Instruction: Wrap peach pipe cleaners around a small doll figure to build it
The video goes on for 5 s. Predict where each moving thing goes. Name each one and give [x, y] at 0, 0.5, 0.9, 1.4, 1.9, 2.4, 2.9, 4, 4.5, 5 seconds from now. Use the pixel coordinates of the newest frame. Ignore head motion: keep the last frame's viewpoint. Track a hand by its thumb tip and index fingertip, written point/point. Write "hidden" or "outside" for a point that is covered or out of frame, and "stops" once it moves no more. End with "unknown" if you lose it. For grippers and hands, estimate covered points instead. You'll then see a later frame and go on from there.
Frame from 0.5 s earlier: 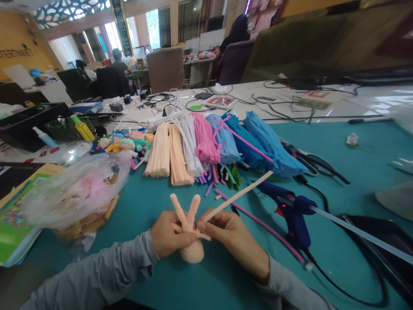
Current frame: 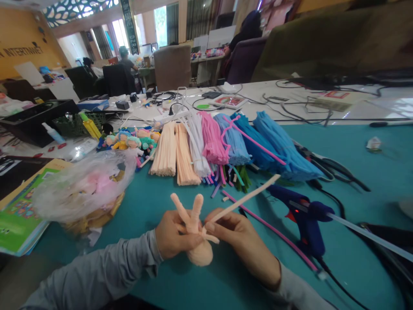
peach pipe cleaner doll figure: [194, 232] [190, 223] [188, 219] [188, 221] [189, 220] [188, 226] [194, 236] [190, 225] [190, 221] [189, 225]
long peach pipe cleaner: [243, 201] [291, 272] [273, 272] [282, 276] [280, 279] [314, 224] [220, 189] [308, 250] [311, 287] [320, 281]
left hand: [204, 238]/[201, 232] [199, 223]/[195, 224] [197, 219]/[196, 218] [196, 222]/[196, 223] [196, 219]/[195, 220] [196, 226]/[195, 225] [199, 240]/[199, 237] [200, 224]/[194, 224] [198, 219]/[196, 220] [198, 226]/[195, 225]
right hand: [203, 223]/[207, 228] [206, 226]/[202, 233] [206, 226]/[198, 232] [205, 229]/[199, 235] [205, 225]/[201, 231] [208, 225]/[203, 231] [201, 230]/[210, 237] [203, 224]/[204, 235] [207, 224]/[203, 227] [207, 228]/[204, 233]

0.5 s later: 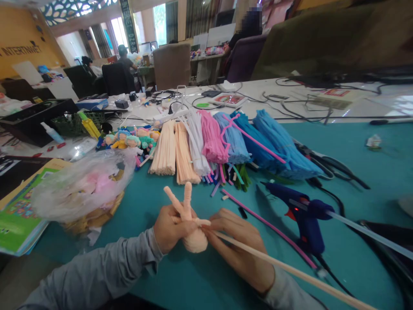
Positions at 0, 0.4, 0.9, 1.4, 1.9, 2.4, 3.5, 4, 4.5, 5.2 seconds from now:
peach pipe cleaner doll figure: [190, 221] [188, 217] [187, 220] [188, 219] [188, 224] [194, 235] [189, 224] [189, 220] [188, 224] [194, 234]
long peach pipe cleaner: [290, 270] [273, 270] [281, 274] [280, 278] [314, 222] [220, 187] [308, 248] [311, 285] [320, 279] [234, 196]
left hand: [199, 222]/[195, 223] [196, 218]/[196, 217] [196, 220]/[195, 222] [196, 217]/[195, 218] [196, 225]/[195, 224] [199, 238]/[199, 236] [200, 223]/[194, 222] [198, 218]/[196, 218] [198, 225]/[195, 224] [206, 236]/[206, 235]
right hand: [205, 225]/[201, 232] [206, 225]/[198, 231] [204, 227]/[199, 234] [205, 224]/[201, 229] [208, 224]/[203, 229] [201, 229]/[209, 235] [202, 223]/[204, 234] [207, 222]/[203, 226] [207, 226]/[203, 232] [200, 226]/[205, 231]

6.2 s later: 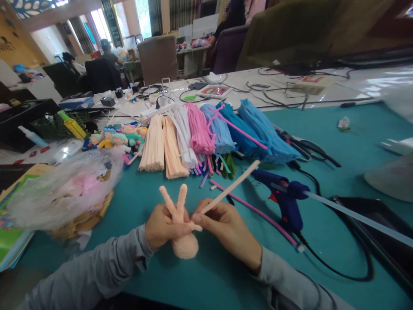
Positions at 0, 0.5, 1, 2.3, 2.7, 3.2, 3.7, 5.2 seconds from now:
peach pipe cleaner doll figure: [181, 224] [176, 214] [177, 217] [177, 210] [178, 210] [182, 217] [189, 212] [186, 219]
long peach pipe cleaner: [229, 189] [292, 263] [286, 265] [190, 166] [187, 168] [193, 175] [199, 168] [209, 178]
left hand: [194, 226]/[188, 227] [186, 211]/[184, 212] [187, 214]/[185, 216] [184, 200]/[180, 205] [179, 195]/[181, 203] [181, 201]/[187, 204] [191, 220]/[190, 207] [186, 222]/[190, 212]
right hand: [190, 215]/[196, 221] [193, 216]/[190, 221] [193, 218]/[189, 223] [194, 205]/[198, 215] [202, 195]/[205, 211] [189, 210]/[197, 221] [195, 205]/[200, 215] [195, 213]/[192, 212]

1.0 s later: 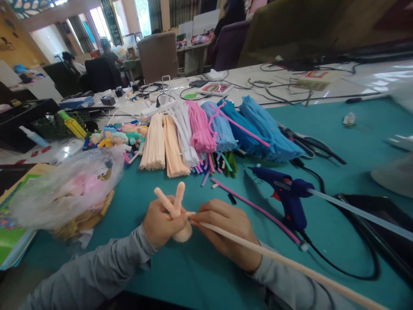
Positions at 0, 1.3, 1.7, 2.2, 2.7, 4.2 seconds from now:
peach pipe cleaner doll figure: [178, 216] [178, 209] [179, 209] [183, 215] [190, 211] [187, 218]
long peach pipe cleaner: [290, 264] [191, 165] [188, 167] [194, 174] [200, 167] [210, 176]
left hand: [189, 213]/[186, 215] [185, 199]/[182, 204] [180, 194]/[182, 202] [182, 199]/[188, 203] [192, 219]/[192, 206] [187, 221]/[191, 210]
right hand: [194, 217]/[191, 221] [195, 204]/[200, 213] [203, 194]/[206, 210] [190, 209]/[199, 220] [197, 203]/[201, 214] [196, 211]/[194, 211]

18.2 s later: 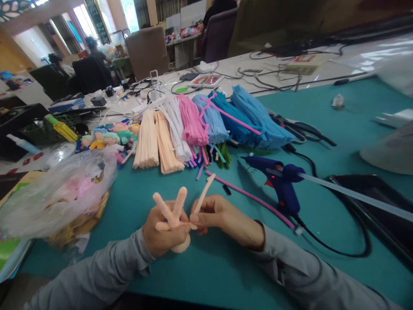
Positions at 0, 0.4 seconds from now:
right hand: [187, 221]/[194, 224] [187, 212]/[193, 220]

